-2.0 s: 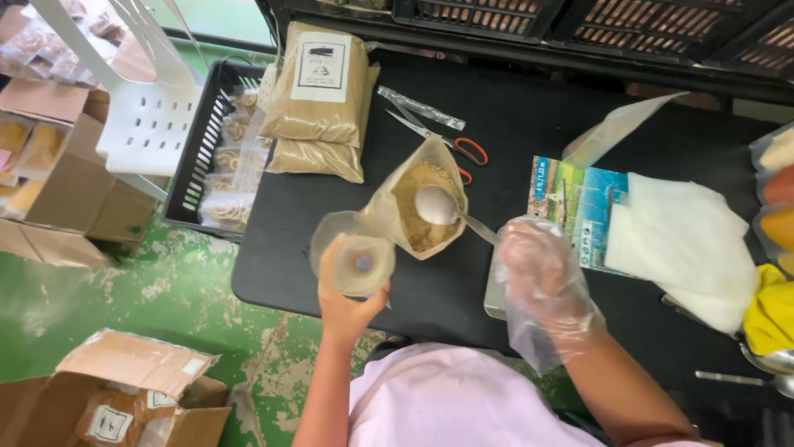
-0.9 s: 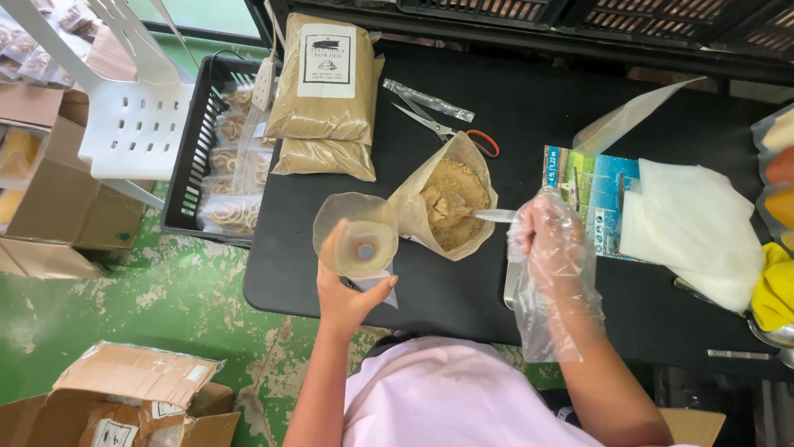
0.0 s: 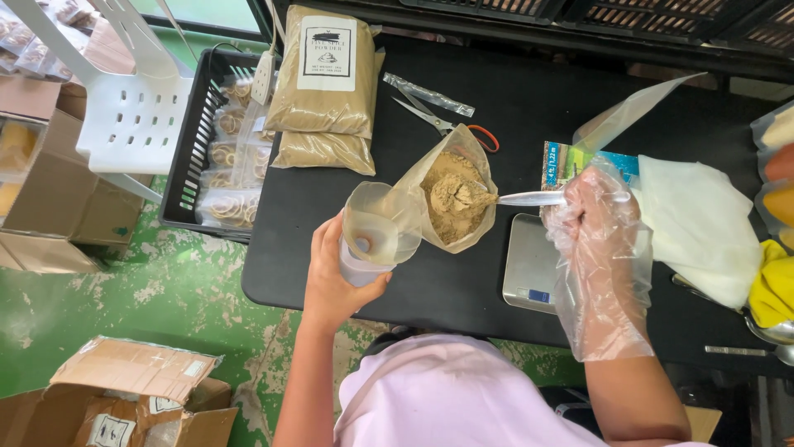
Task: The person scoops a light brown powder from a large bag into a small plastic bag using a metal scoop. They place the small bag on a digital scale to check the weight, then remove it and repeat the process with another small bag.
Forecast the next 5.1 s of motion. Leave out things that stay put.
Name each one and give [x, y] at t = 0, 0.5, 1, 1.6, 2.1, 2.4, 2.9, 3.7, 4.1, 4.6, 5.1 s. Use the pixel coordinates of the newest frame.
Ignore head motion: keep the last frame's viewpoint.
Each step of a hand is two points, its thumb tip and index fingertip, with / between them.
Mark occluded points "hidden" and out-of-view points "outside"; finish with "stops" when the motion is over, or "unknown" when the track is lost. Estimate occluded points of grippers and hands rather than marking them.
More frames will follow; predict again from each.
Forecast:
metal spoon: [514, 199] [538, 171] [452, 215] [457, 243] [458, 270] [455, 271] [507, 205] [483, 202] [491, 203] [505, 200] [531, 183]
small plastic bag with translucent funnel: [377, 231] [398, 220] [402, 226] [405, 237] [409, 243] [410, 242] [376, 231] [388, 226] [372, 227] [373, 236] [387, 228]
left hand: [391, 274]/[343, 209] [398, 269]/[355, 192] [423, 270]/[363, 199] [427, 274]/[359, 210] [438, 280]/[358, 220] [434, 277]/[356, 221] [413, 265]/[353, 217] [418, 259]/[365, 213] [407, 258]/[337, 213] [392, 262]/[324, 214] [387, 261]/[344, 208]
right hand: [582, 178]/[587, 210] [653, 125]/[636, 177] [517, 186]/[530, 189] [496, 271]/[498, 288] [479, 332]/[492, 324] [469, 331]/[471, 320] [558, 262]/[563, 282] [490, 188]/[492, 198] [564, 167]/[549, 209] [597, 168]/[581, 213] [664, 135]/[623, 192]

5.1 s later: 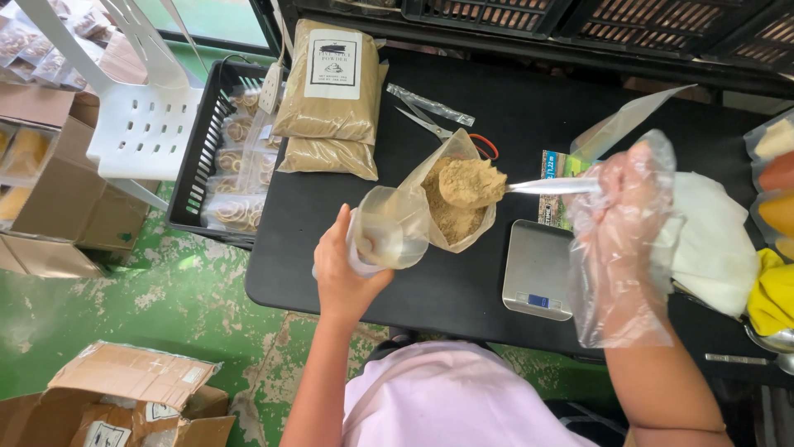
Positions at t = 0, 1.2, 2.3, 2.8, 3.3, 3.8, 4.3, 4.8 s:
metal spoon: [526, 187] [453, 255] [480, 231] [494, 215] [485, 215] [481, 219] [480, 218] [509, 209]
small plastic bag with translucent funnel: [387, 232] [403, 232] [401, 241] [382, 234] [378, 239] [383, 239] [370, 235] [381, 238]
left hand: [387, 265]/[345, 211] [433, 271]/[374, 211] [438, 275]/[372, 221] [422, 270]/[351, 217] [414, 275]/[346, 223] [418, 275]/[349, 221] [411, 273]/[339, 219] [411, 273]/[343, 216]
right hand: [651, 141]/[614, 195] [509, 280]/[506, 274] [507, 206]/[504, 237] [552, 206]/[547, 226] [532, 211]/[527, 220] [516, 207]/[522, 222] [530, 191]/[529, 215] [590, 196]/[574, 231]

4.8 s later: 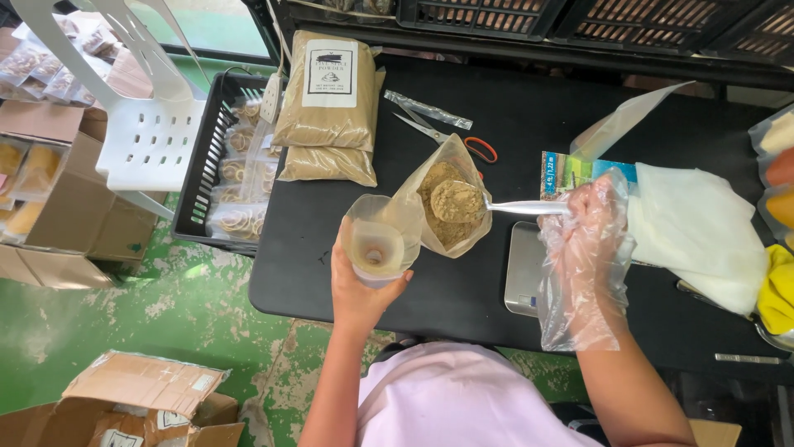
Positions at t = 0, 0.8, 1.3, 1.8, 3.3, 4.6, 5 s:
metal spoon: [506, 207] [491, 207] [455, 251] [458, 275] [465, 222] [467, 230] [456, 255]
small plastic bag with translucent funnel: [380, 240] [409, 231] [407, 239] [415, 245] [368, 247] [405, 231] [408, 241]
left hand: [410, 274]/[342, 219] [427, 265]/[367, 205] [437, 278]/[367, 218] [442, 283]/[379, 221] [413, 275]/[335, 230] [430, 266]/[358, 207] [436, 278]/[364, 217]
right hand: [587, 192]/[573, 228] [627, 190]/[584, 234] [523, 268]/[514, 249] [544, 248]/[553, 238] [541, 191]/[517, 223] [609, 208]/[574, 250] [539, 269]/[526, 277]

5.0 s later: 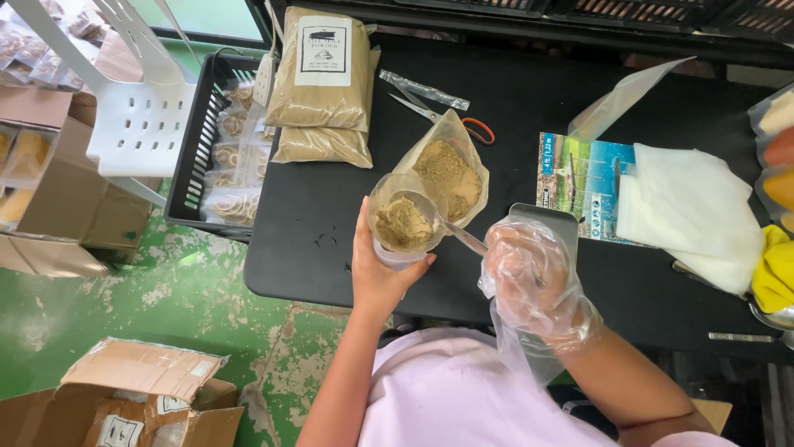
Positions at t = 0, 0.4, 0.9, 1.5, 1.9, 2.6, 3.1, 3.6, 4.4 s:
metal spoon: [454, 231] [452, 243] [451, 253] [451, 245] [452, 258] [479, 257] [550, 290] [635, 279] [792, 261]
small plastic bag with translucent funnel: [406, 221] [404, 230] [405, 231] [406, 233] [409, 236] [437, 250] [487, 265] [504, 266] [585, 227]
left hand: [434, 259]/[361, 197] [433, 267]/[359, 203] [435, 271]/[363, 208] [437, 273]/[368, 208] [436, 274]/[367, 209] [457, 283]/[409, 221] [504, 295]/[460, 230] [509, 293]/[477, 232] [611, 263]/[555, 194]
right hand: [539, 243]/[526, 253] [483, 285]/[483, 270] [482, 288]/[492, 251] [496, 271]/[500, 240] [509, 257]/[507, 234] [556, 244]/[546, 230] [658, 332]/[636, 321] outside/[720, 334] outside

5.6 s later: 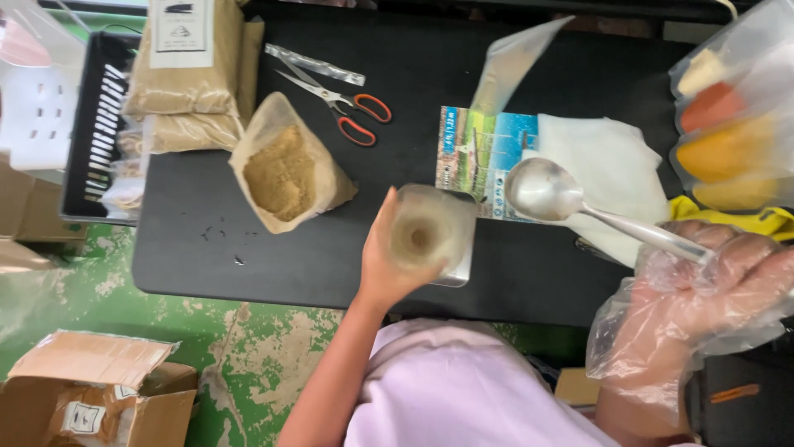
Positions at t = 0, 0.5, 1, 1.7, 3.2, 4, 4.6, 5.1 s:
metal spoon: [608, 220] [340, 176] [324, 178] [314, 182] [328, 278] [543, 231] [620, 249] [621, 237]
small plastic bag with translucent funnel: [429, 231] [253, 279] [212, 229] [215, 220] [317, 257] [400, 241] [458, 230] [462, 230]
left hand: [444, 261]/[390, 196] [311, 278]/[215, 248] [261, 248]/[179, 211] [255, 234]/[173, 200] [341, 278]/[265, 234] [424, 271]/[354, 214] [472, 281]/[400, 193] [475, 284]/[412, 188]
right hand: outside/[722, 288] [400, 187]/[404, 181] [360, 177]/[361, 167] [399, 157]/[376, 200] [427, 283]/[425, 279] [706, 283]/[642, 299] [787, 318]/[709, 327] outside/[718, 319]

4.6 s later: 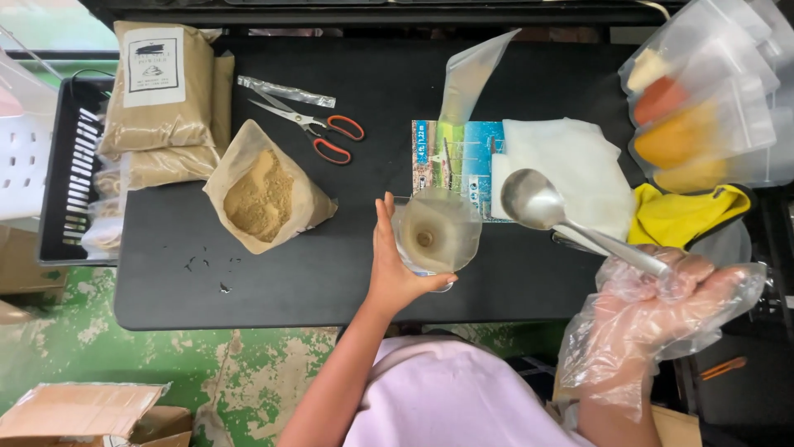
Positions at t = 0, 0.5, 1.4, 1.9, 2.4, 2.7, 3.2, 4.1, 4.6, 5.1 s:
metal spoon: [588, 233] [587, 222] [305, 195] [291, 204] [269, 198] [296, 187] [247, 245] [297, 264] [291, 191] [325, 189]
small plastic bag with translucent funnel: [435, 232] [439, 231] [263, 297] [191, 281] [197, 264] [222, 247] [233, 243] [245, 263] [238, 250] [242, 263]
left hand: [454, 280]/[377, 202] [458, 283]/[387, 196] [315, 291]/[206, 278] [245, 280]/[138, 271] [244, 274]/[140, 252] [252, 274]/[160, 236] [269, 267]/[165, 229] [286, 276]/[176, 255] [281, 270]/[174, 242] [288, 277]/[183, 250]
right hand: [741, 279]/[676, 297] [746, 269]/[683, 288] [385, 200]/[394, 227] [331, 193]/[328, 193] [338, 156]/[331, 204] [385, 149]/[367, 197] [362, 232]/[350, 268] [345, 305]/[345, 287] [331, 247]/[348, 268] [354, 186]/[356, 189]

